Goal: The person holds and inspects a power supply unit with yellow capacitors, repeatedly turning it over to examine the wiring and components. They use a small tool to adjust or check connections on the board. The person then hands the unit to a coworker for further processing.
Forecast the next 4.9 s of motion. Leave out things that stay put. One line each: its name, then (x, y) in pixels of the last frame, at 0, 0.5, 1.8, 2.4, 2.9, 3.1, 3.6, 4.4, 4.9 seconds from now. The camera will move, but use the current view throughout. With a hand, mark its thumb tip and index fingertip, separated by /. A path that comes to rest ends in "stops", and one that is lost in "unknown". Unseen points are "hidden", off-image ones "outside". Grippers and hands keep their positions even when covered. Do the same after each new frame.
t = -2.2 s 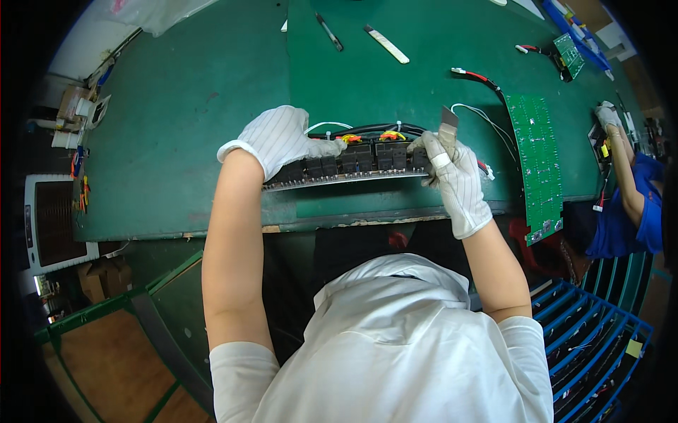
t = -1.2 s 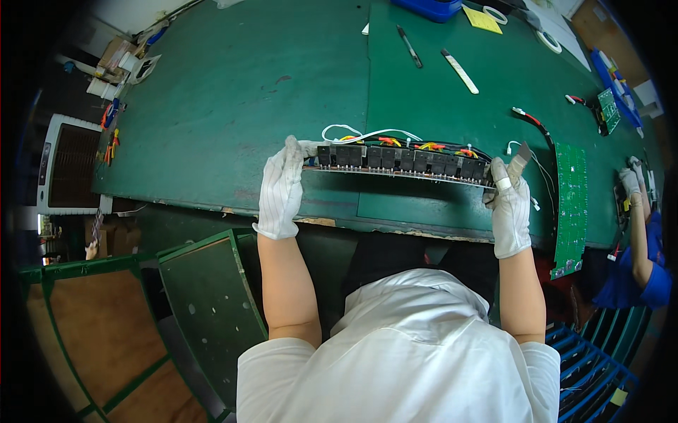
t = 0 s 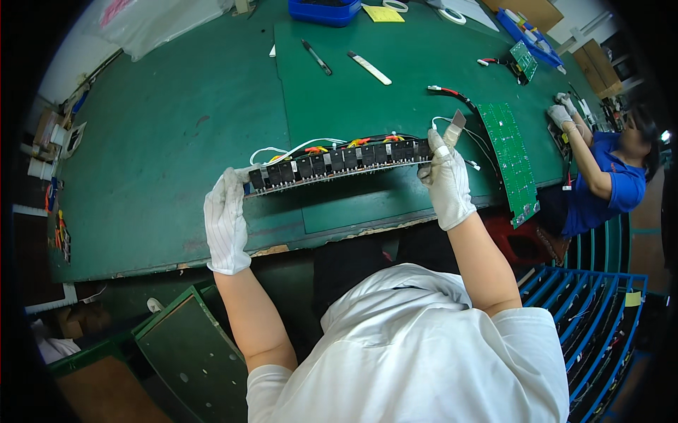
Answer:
long circuit board with yellow transformers: (339, 163) (336, 168) (334, 165) (328, 164) (330, 161) (329, 163) (326, 168) (338, 167) (340, 167)
small flat blade tool: (452, 132) (452, 141) (456, 133) (460, 138) (462, 134) (463, 137) (464, 147) stops
left hand: (236, 177)/(240, 172) (238, 166)/(243, 156) (244, 118)/(273, 148) (212, 124)/(256, 134) (225, 120)/(257, 130) (221, 127)/(254, 136) (214, 139)/(251, 143) (272, 159)/(278, 159) (266, 162)/(277, 158)
right hand: (432, 131)/(428, 148) (431, 138)/(426, 157) (436, 130)/(437, 152) (441, 131)/(438, 150) (442, 128)/(439, 147) (444, 130)/(440, 150) (445, 136)/(442, 156) (443, 138)/(435, 157) (441, 139)/(436, 157)

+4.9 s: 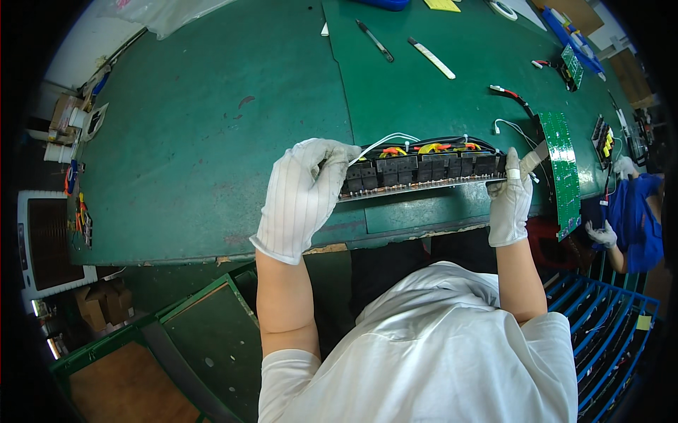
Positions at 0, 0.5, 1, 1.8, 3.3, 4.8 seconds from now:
small flat blade tool: (531, 161) (530, 160) (529, 161) (523, 163) (529, 156) (519, 146)
left hand: (338, 159)/(349, 154) (335, 153)/(343, 147) (367, 168)/(354, 170) (363, 171)/(354, 173) (361, 162)/(347, 166) (276, 179)/(294, 168)
right hand: (512, 149)/(505, 166) (513, 149)/(504, 167) (512, 150)/(501, 166) (506, 149)/(497, 169) (512, 142)/(505, 159) (502, 142)/(494, 148)

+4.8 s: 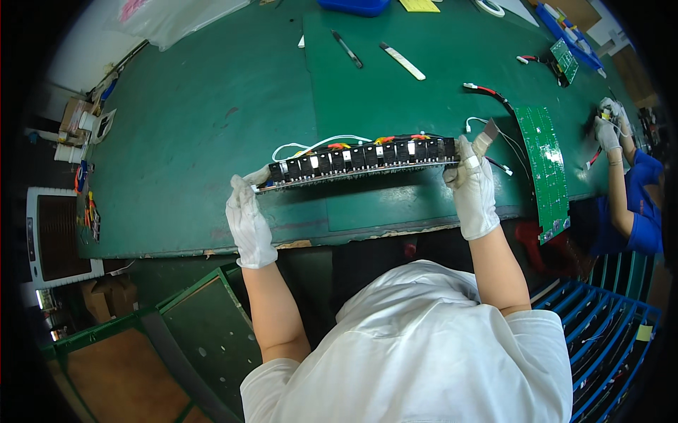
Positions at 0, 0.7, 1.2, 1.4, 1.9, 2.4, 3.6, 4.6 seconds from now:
long circuit board with yellow transformers: (360, 161) (358, 163) (363, 188) (367, 209) (366, 205) stops
small flat blade tool: (482, 142) (482, 149) (482, 185) (470, 232) (475, 224) (480, 215) stops
left hand: (240, 181)/(262, 172) (236, 187)/(259, 174) (242, 215)/(249, 204) (274, 250)/(283, 241) (263, 252)/(274, 236) (252, 247)/(251, 229) (268, 248)/(258, 230) (263, 247)/(259, 230)
right hand: (460, 138)/(455, 146) (461, 145)/(450, 149) (463, 180)/(457, 170) (452, 226)/(442, 217) (457, 223)/(450, 210) (454, 216)/(450, 205) (455, 211)/(455, 202) (456, 210)/(458, 201)

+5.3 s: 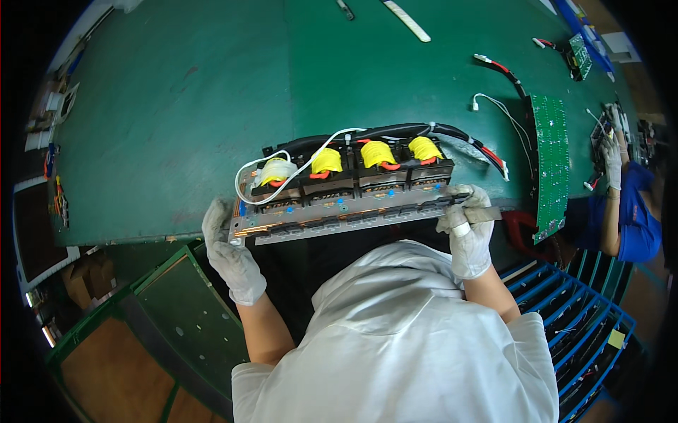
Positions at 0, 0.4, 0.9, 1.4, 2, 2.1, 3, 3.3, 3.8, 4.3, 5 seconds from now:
long circuit board with yellow transformers: (350, 183) (348, 184) (348, 195) (349, 205) (379, 210) (378, 208) (369, 191) (366, 184) (368, 179) (363, 182) (366, 166)
small flat blade tool: (479, 216) (477, 212) (432, 203) (462, 225) (513, 232) (516, 232) (501, 207) (501, 197) (492, 189) (489, 192) (502, 169)
left hand: (217, 243)/(218, 204) (218, 236)/(249, 230) (244, 227)/(257, 233) (226, 260)/(230, 241) (233, 273)/(223, 246) (232, 274)/(226, 245) (251, 251)/(253, 231) (250, 252)/(250, 236) (263, 236)/(267, 226) (262, 238)/(260, 220) (247, 247)/(255, 246)
right hand: (449, 209)/(451, 190) (447, 213)/(448, 194) (422, 212)/(438, 168) (434, 218)/(449, 170) (484, 215)/(515, 165) (480, 220)/(516, 165) (473, 202)/(488, 153) (473, 190)/(486, 138) (472, 194)/(476, 139) (459, 191)/(484, 134) (470, 166)/(493, 114)

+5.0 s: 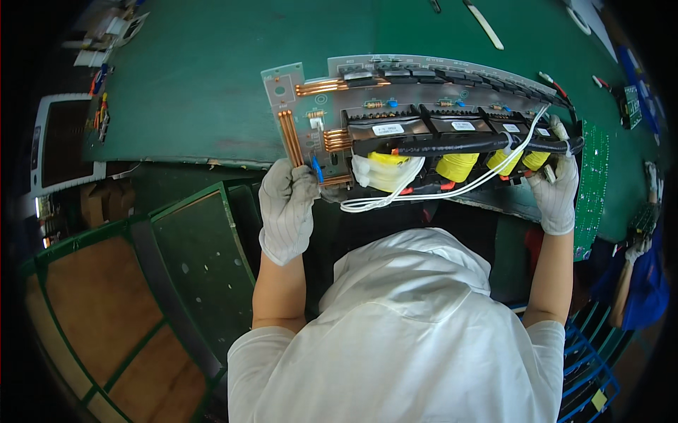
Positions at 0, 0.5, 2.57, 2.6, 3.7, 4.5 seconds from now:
long circuit board with yellow transformers: (434, 129) (434, 161) (439, 142) stops
small flat blade tool: (549, 173) (534, 162) (527, 131) stops
left hand: (300, 173)/(307, 177) (296, 164)/(314, 159) (316, 142)/(331, 128) (316, 142)/(331, 129) (307, 136)/(335, 119) (302, 132)/(337, 122)
right hand: (521, 164)/(549, 121) (515, 181)/(522, 147) (521, 147)/(512, 143) (521, 147)/(512, 143) (520, 146)/(509, 146) (522, 142)/(514, 149)

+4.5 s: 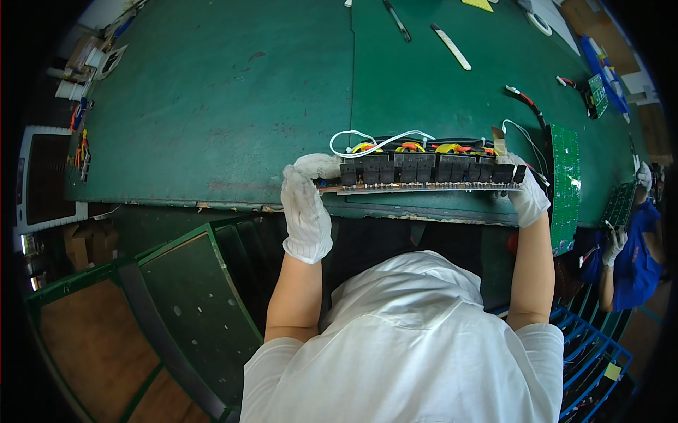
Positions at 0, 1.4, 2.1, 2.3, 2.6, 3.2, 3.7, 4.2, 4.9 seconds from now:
long circuit board with yellow transformers: (424, 168) (425, 154) (427, 155) (426, 155) (426, 155) (425, 157) (425, 156) (418, 157) (417, 156)
small flat blade tool: (500, 145) (538, 164) (537, 163) (537, 162) (533, 164) (533, 166) (527, 163) (525, 165) (522, 165)
left hand: (294, 174)/(324, 161) (290, 144)/(328, 152) (289, 146)/(331, 153) (286, 144)/(329, 153) (294, 149)/(320, 154) (287, 154)/(320, 157) (281, 147)/(316, 154) (283, 160)/(280, 145) (267, 157)/(291, 146)
right hand: (496, 157)/(489, 163) (521, 156)/(519, 171) (521, 155)/(519, 173) (523, 155)/(516, 172) (518, 157)/(510, 174) (521, 159)/(508, 175) (520, 158)/(503, 170) (517, 162)/(499, 176) (516, 165)/(495, 173)

